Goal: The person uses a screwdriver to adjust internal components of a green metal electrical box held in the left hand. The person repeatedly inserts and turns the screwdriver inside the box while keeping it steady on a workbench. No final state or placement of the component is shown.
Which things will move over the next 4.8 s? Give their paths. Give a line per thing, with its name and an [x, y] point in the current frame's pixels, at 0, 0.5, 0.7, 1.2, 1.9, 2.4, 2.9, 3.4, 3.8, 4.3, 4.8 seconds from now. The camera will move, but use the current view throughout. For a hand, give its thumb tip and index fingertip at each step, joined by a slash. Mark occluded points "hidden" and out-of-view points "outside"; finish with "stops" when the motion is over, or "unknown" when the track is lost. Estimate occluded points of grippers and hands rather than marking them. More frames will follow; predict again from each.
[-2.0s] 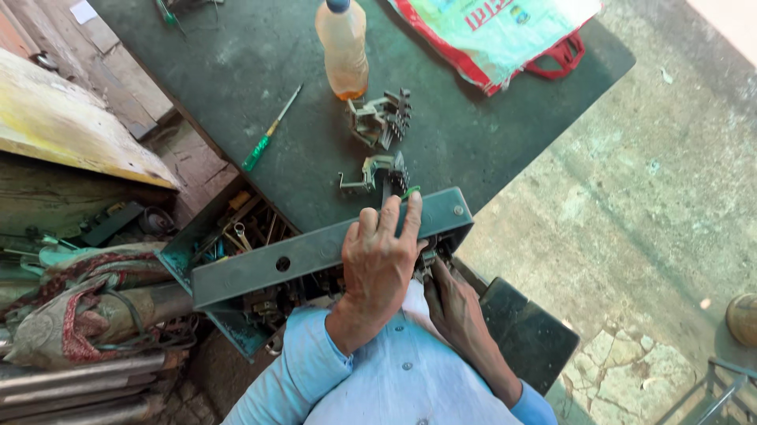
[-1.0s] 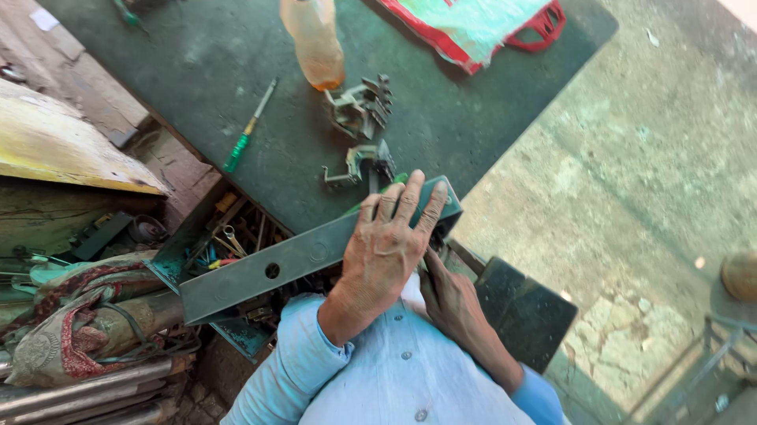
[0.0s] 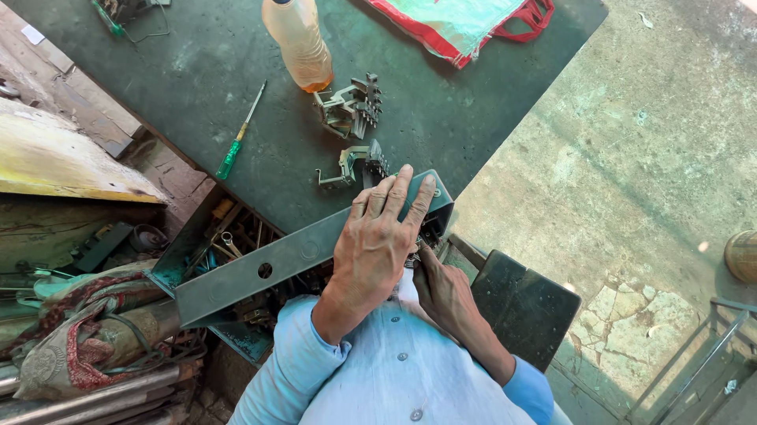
flat dark grey hand tool: hidden hidden hidden [465, 256] [426, 255] [429, 249] [433, 244] [433, 241] [431, 236] [432, 252] [430, 239]
right hand: [423, 282]/[426, 251] [421, 282]/[422, 247] [424, 283]/[425, 251] [486, 271]/[460, 244] [430, 281]/[429, 247] [424, 283]/[426, 249] [434, 272]/[436, 235] [433, 272]/[433, 234] [436, 276]/[435, 236] stops

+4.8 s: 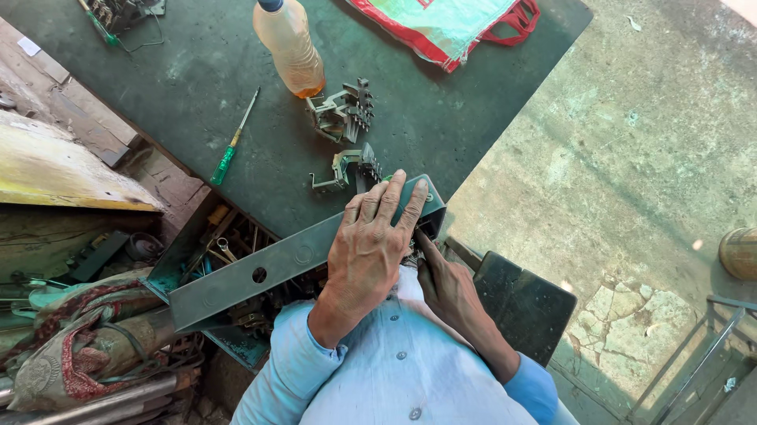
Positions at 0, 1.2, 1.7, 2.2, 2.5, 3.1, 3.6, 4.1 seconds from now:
green metal electrical box: [311, 263] [310, 271] [312, 276] [311, 271] [311, 273] [314, 277] stops
flat dark grey hand tool: [422, 238] hidden [418, 251] [417, 251] [417, 252] [417, 252] stops
left hand: [406, 232]/[420, 180] [390, 231]/[421, 190] stops
right hand: [428, 278]/[428, 239] [424, 283]/[410, 236] [421, 273]/[413, 230] [418, 273]/[408, 235] [416, 271]/[408, 234] [417, 271]/[411, 232] [418, 270]/[414, 234] [414, 271]/[406, 230]

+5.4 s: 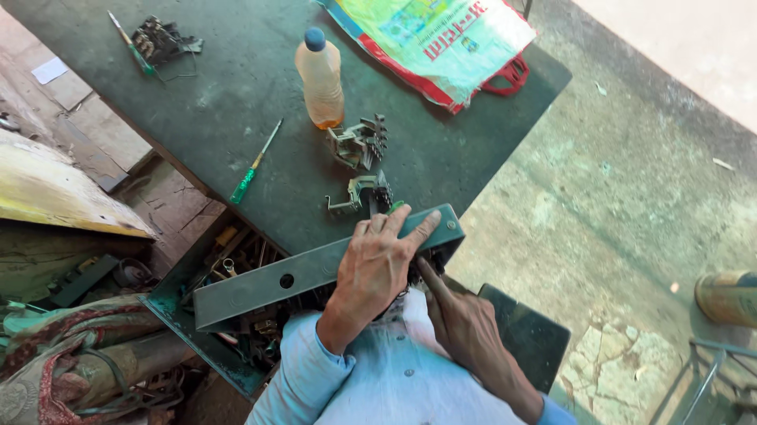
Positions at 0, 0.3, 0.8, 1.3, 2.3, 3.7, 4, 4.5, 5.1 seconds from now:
green metal electrical box: [331, 280] [333, 280] [333, 282] [334, 280] [347, 292] [355, 287] [353, 289] [350, 285] [345, 286]
left hand: [406, 244]/[437, 205] [405, 242]/[435, 206] [408, 250]/[435, 213] [412, 251]/[438, 215] [424, 262]/[450, 224] [426, 257]/[455, 220] [424, 260]/[454, 221] [420, 260]/[451, 221] [415, 257]/[444, 215]
right hand: [425, 280]/[419, 243] [427, 282]/[422, 246] [425, 287]/[420, 256] [432, 292]/[426, 263] [437, 296]/[434, 267] [442, 288]/[435, 253] [443, 291]/[438, 262] [438, 291]/[434, 259] [433, 288]/[430, 253]

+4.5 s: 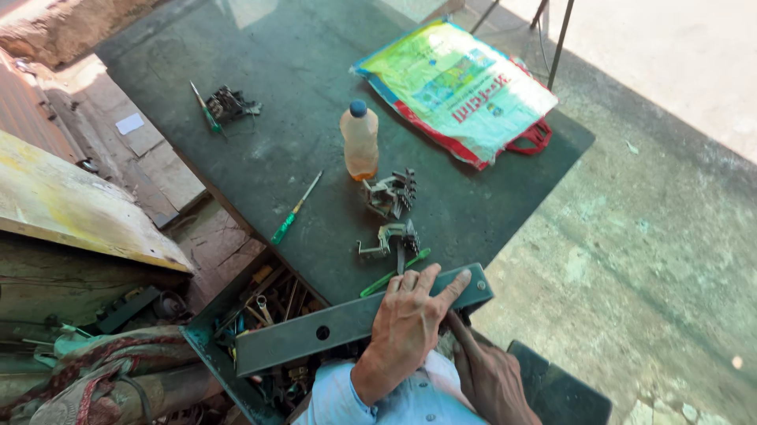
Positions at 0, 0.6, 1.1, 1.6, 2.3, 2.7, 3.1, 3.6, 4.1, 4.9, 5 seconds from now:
green metal electrical box: [365, 329] [360, 330] [354, 328] [353, 325] [351, 317] [353, 328] [354, 325] [355, 329] [353, 323] stops
flat dark grey hand tool: hidden [448, 318] [469, 320] [493, 324] [461, 300] hidden hidden hidden hidden hidden hidden
left hand: [433, 309]/[464, 272] [429, 305]/[457, 266] [423, 299]/[452, 262] [419, 288]/[448, 255] [419, 280]/[445, 247] [418, 291]/[446, 258] [418, 292]/[447, 260] [422, 296]/[448, 264] [419, 288]/[447, 257] [418, 283]/[447, 250] [417, 282]/[447, 250]
right hand: [454, 343]/[450, 309] [449, 339]/[447, 304] [446, 339]/[441, 303] [520, 333]/[483, 316] [464, 322]/[463, 291] [441, 313]/[441, 304] [457, 320]/[449, 307] [456, 320]/[451, 306] [455, 311]/[445, 301] [462, 302]/[444, 288] [463, 301]/[445, 288]

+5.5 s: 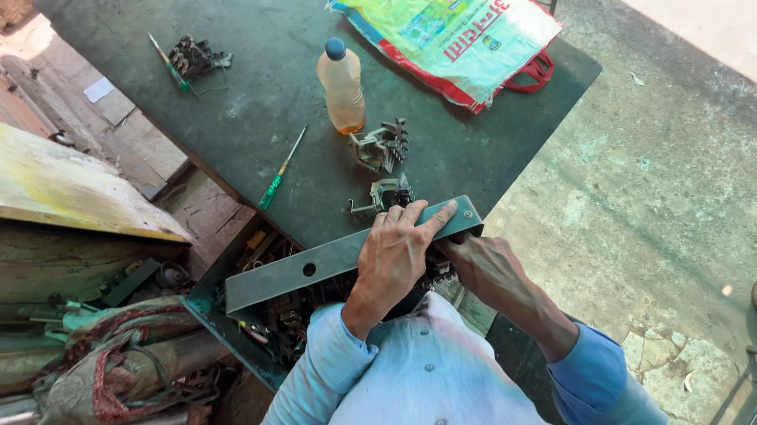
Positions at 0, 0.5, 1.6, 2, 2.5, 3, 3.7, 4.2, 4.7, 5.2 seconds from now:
green metal electrical box: [357, 275] [359, 281] [357, 278] [349, 274] [352, 263] [352, 259] [350, 260] [349, 258] [355, 262] [357, 262]
left hand: [420, 239]/[451, 204] [423, 240]/[453, 206] [415, 237]/[440, 198] [404, 234]/[429, 200] [410, 229]/[430, 199] [410, 227]/[429, 197] [408, 225]/[427, 196] [407, 224]/[428, 197] stops

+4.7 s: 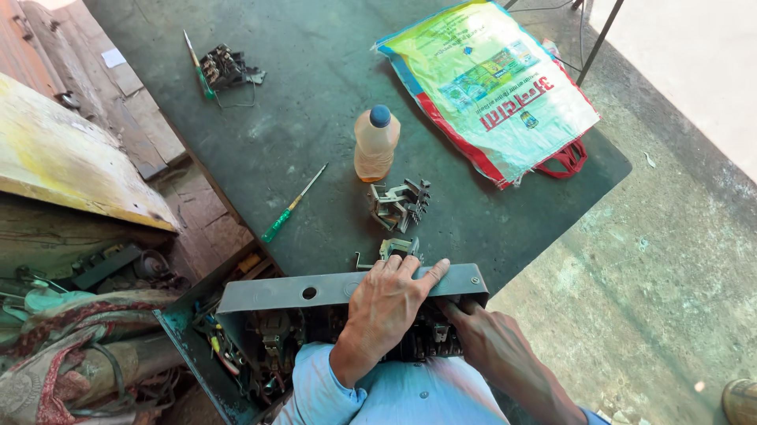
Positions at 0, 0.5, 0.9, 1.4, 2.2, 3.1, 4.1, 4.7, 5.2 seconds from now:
right hand: [464, 327]/[435, 295] [460, 325]/[436, 299] [460, 324]/[437, 298] [462, 325]/[437, 302] [463, 327]/[439, 301] [459, 324]/[439, 301] [437, 332]/[434, 300] [447, 331]/[442, 304] [436, 338]/[435, 302]

